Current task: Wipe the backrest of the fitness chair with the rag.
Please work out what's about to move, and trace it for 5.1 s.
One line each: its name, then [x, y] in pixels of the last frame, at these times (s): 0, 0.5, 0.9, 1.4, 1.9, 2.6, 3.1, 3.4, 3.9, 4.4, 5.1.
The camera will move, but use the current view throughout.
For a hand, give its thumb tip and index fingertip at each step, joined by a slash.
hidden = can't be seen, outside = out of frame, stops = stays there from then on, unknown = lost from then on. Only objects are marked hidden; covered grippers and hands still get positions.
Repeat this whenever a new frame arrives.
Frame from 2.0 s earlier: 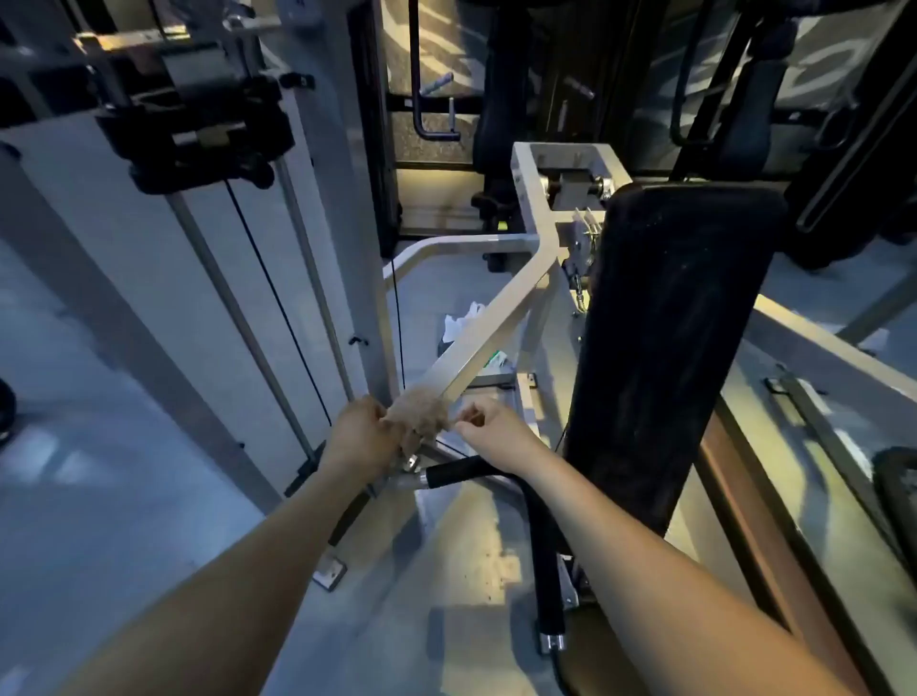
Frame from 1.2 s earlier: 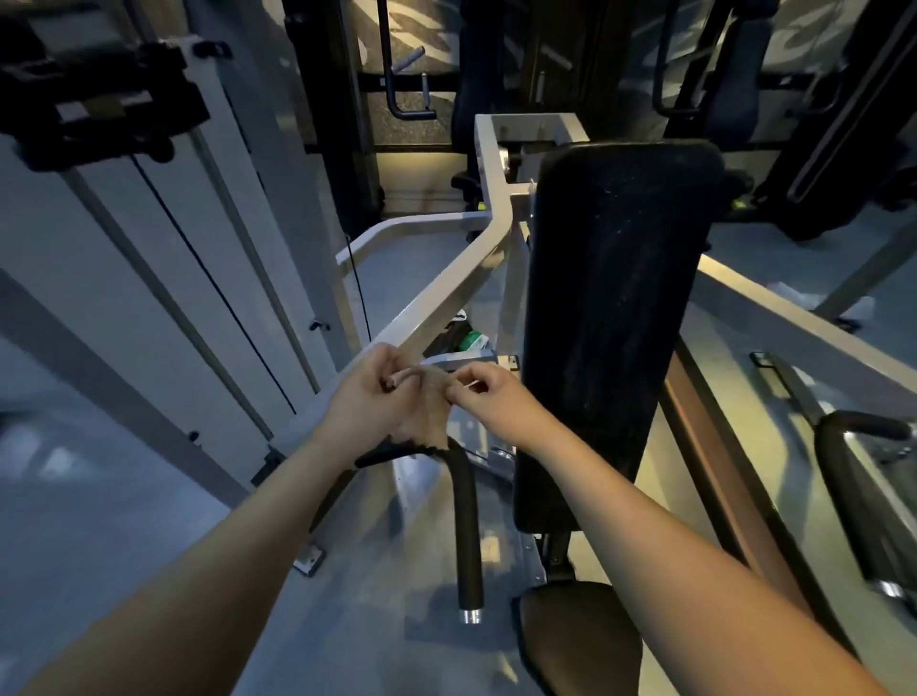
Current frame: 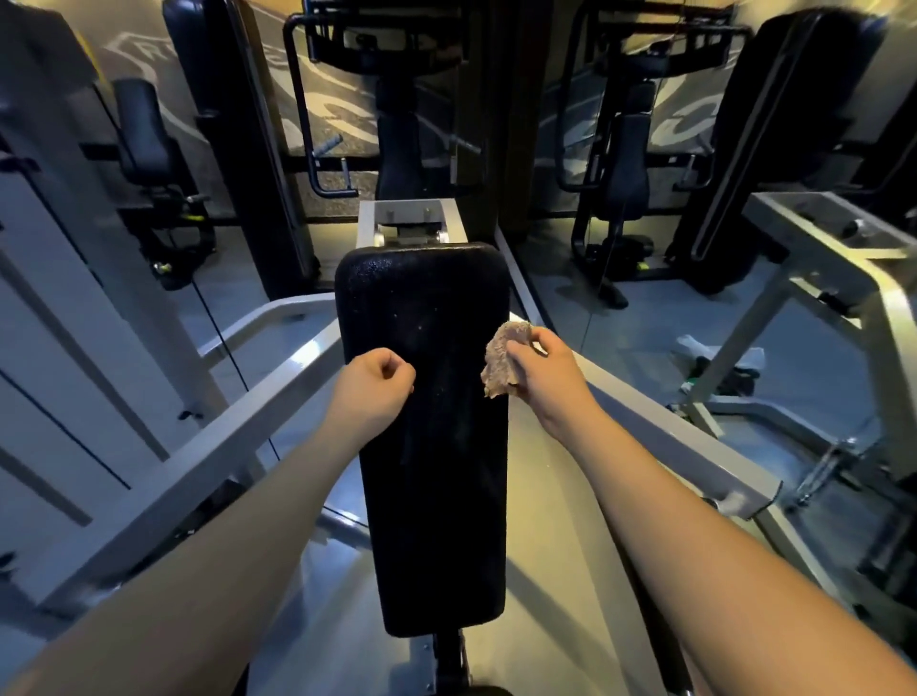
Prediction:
small beige rag: [504, 359] [493, 255] [484, 247] [446, 238] [430, 238] [504, 247] [507, 268] [500, 250] [493, 257] [480, 281] [475, 261]
left hand: [404, 367]/[407, 383] [421, 283]/[413, 262] [410, 289]/[389, 241] [405, 292]/[387, 238] [403, 294]/[387, 236] stops
right hand: [509, 345]/[504, 336] [496, 281]/[491, 275] [491, 258]/[488, 269] [458, 248]/[448, 252] [440, 242]/[430, 247] [517, 269]/[507, 259] [513, 293]/[506, 272] [509, 276]/[503, 256] [501, 275]/[494, 262] [487, 301]/[482, 292] [492, 290]/[481, 282]

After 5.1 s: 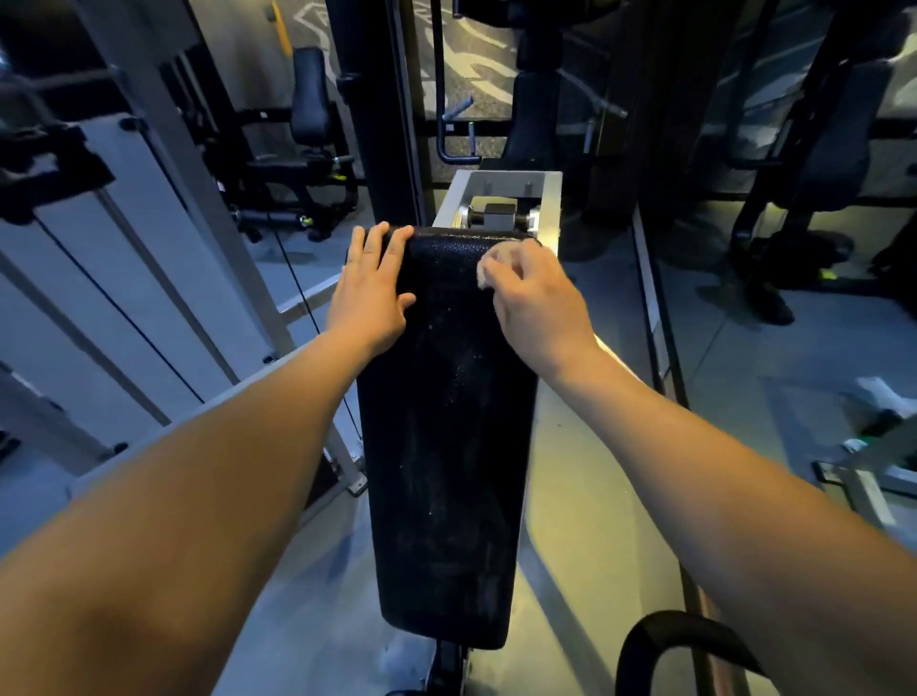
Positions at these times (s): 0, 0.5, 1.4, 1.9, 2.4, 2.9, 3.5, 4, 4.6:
small beige rag: [494, 260] [478, 248] [451, 289] [434, 335] [425, 335] [443, 237] [395, 220] [401, 214] [408, 239]
left hand: [406, 293]/[400, 225] [402, 294]/[398, 225] [402, 296]/[399, 226] [373, 301]/[396, 223] [376, 306]/[393, 223] [381, 301]/[379, 217] [365, 291]/[356, 265] stops
right hand: [512, 298]/[499, 287] [482, 273]/[479, 261] [436, 311]/[445, 296] [443, 355]/[447, 350] [436, 351]/[444, 350] [479, 253]/[453, 248] [427, 234]/[403, 232] [424, 224]/[406, 227] [446, 260]/[420, 253]

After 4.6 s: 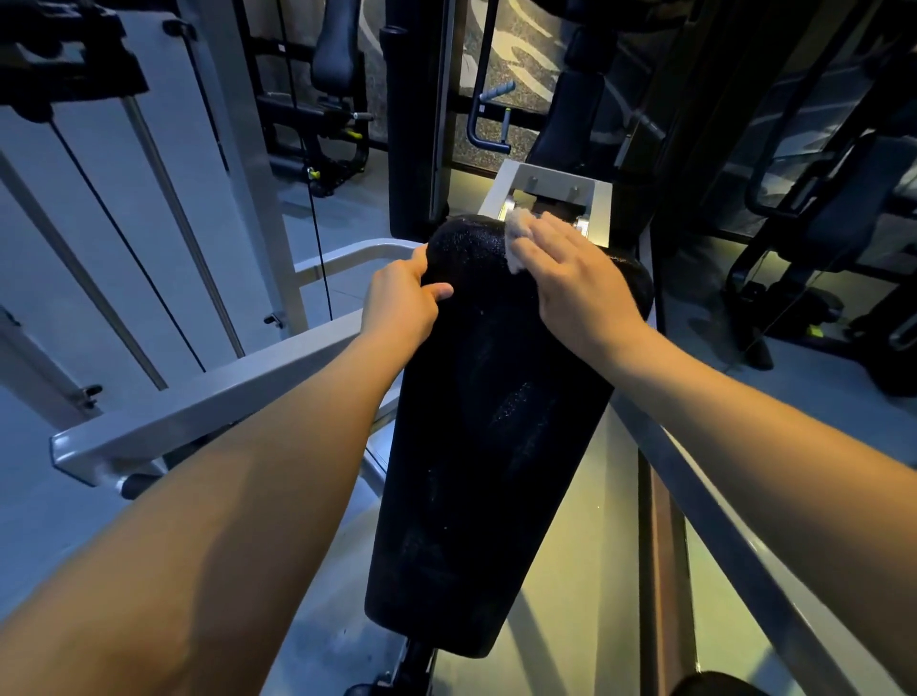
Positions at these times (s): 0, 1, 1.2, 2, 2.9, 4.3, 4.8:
small beige rag: [516, 240] [528, 292] [464, 280] [452, 351] [459, 343] [422, 234] [439, 306]
left hand: [442, 283]/[435, 247] [431, 351]/[419, 336] [446, 359]/[432, 341] [433, 357]/[415, 358] [417, 358]/[408, 366] [351, 341]/[378, 331] [431, 280]/[436, 285]
right hand: [555, 272]/[525, 258] [542, 321]/[526, 300] [481, 312]/[468, 295] [478, 359]/[458, 342] [474, 339]/[459, 329] [442, 234]/[428, 228] [444, 295]/[438, 283]

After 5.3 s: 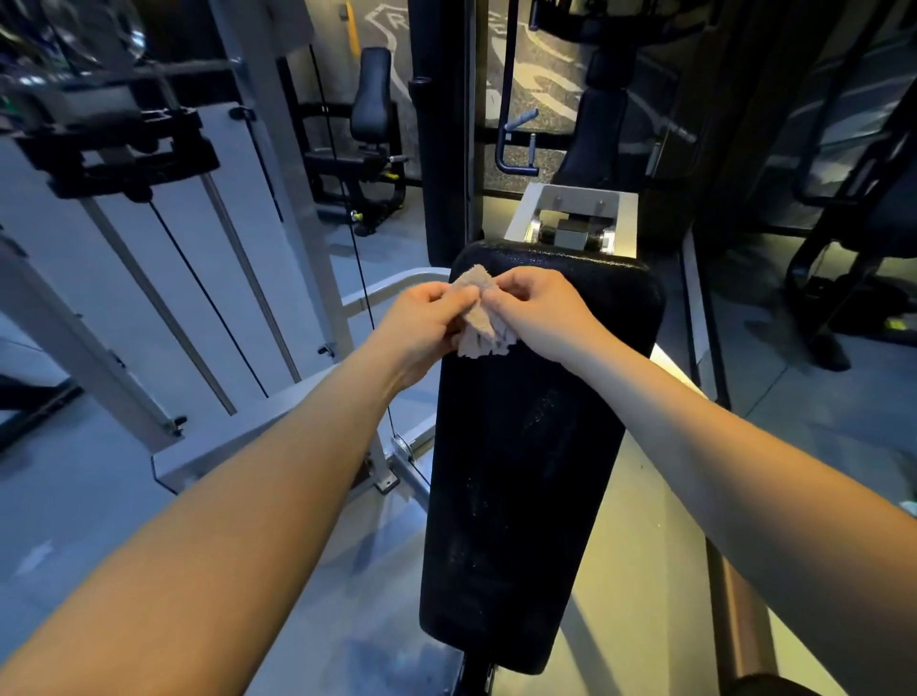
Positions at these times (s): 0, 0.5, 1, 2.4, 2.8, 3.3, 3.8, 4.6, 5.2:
small beige rag: [481, 316] [484, 241] [495, 229] [443, 312] [444, 343] [440, 325] [440, 322] [436, 337] [435, 383]
left hand: [472, 292]/[478, 312] [492, 248]/[488, 255] [488, 236]/[500, 232] [444, 309]/[464, 306] [440, 347]/[453, 342] [436, 316]/[456, 328] [435, 317]/[446, 337] [432, 335]/[440, 335] [430, 373]/[440, 391]
right hand: [486, 290]/[482, 292] [531, 244]/[554, 252] [532, 247]/[555, 255] [532, 245]/[561, 254] [533, 245]/[562, 255] [533, 247]/[560, 255] [532, 247]/[560, 255] [508, 240]/[531, 235] [499, 248]/[522, 246]

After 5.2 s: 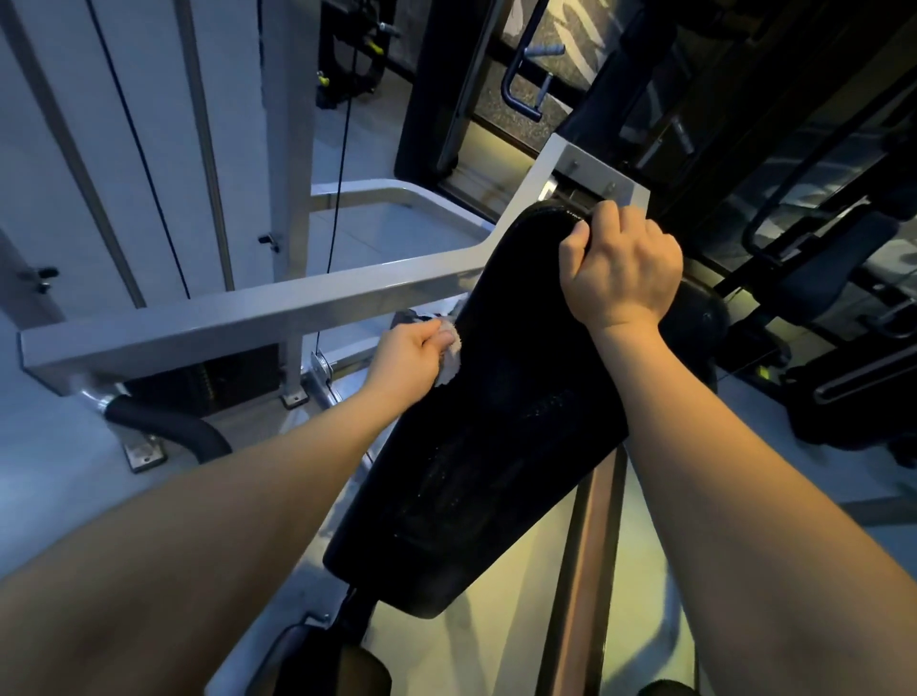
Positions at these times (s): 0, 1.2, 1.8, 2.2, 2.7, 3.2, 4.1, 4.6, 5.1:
small beige rag: [447, 349] [512, 225] [634, 236] [611, 220] [559, 314] [627, 274] [590, 363] [597, 345] [654, 334]
left hand: [443, 335]/[452, 360] [495, 196]/[518, 204] [668, 287]/[688, 269] [603, 261]/[631, 230] [526, 359]/[582, 309] [595, 317]/[656, 261] [557, 402]/[612, 366] [570, 385]/[621, 342] [622, 364]/[668, 323]
right hand: [584, 223]/[604, 228] [588, 224]/[601, 239] [688, 298]/[713, 289] [693, 299]/[710, 291] [668, 358]/[741, 305] [675, 352]/[743, 318] [663, 352]/[721, 320] [662, 352]/[721, 319] [669, 364]/[740, 325]

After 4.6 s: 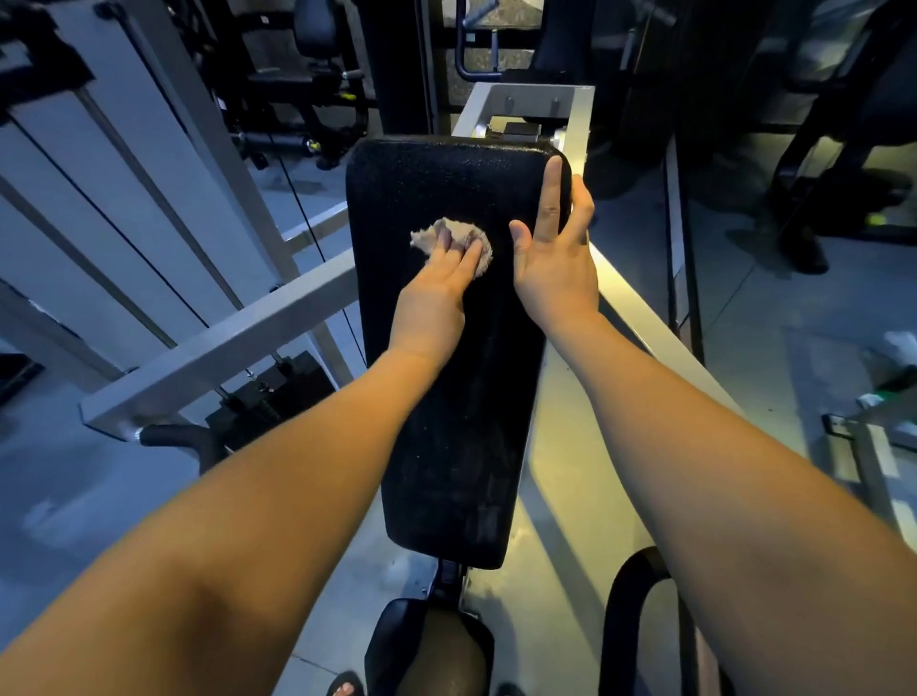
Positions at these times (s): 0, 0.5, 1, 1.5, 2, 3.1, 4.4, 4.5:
small beige rag: [454, 244] [469, 207] [490, 341] [515, 299] [532, 276] [498, 252] [570, 243] [576, 197]
left hand: [450, 290]/[475, 231] [455, 248]/[478, 191] [477, 364]/[510, 334] [497, 281]/[514, 285] [501, 243]/[495, 242] [452, 250]/[468, 135] [503, 272]/[475, 141] [503, 271]/[474, 141]
right hand: [515, 224]/[558, 165] [523, 231]/[565, 162] [551, 322]/[560, 277] [523, 284]/[529, 279] [566, 249]/[565, 258] [533, 265]/[509, 257] [585, 255]/[566, 245] [593, 213]/[577, 178]

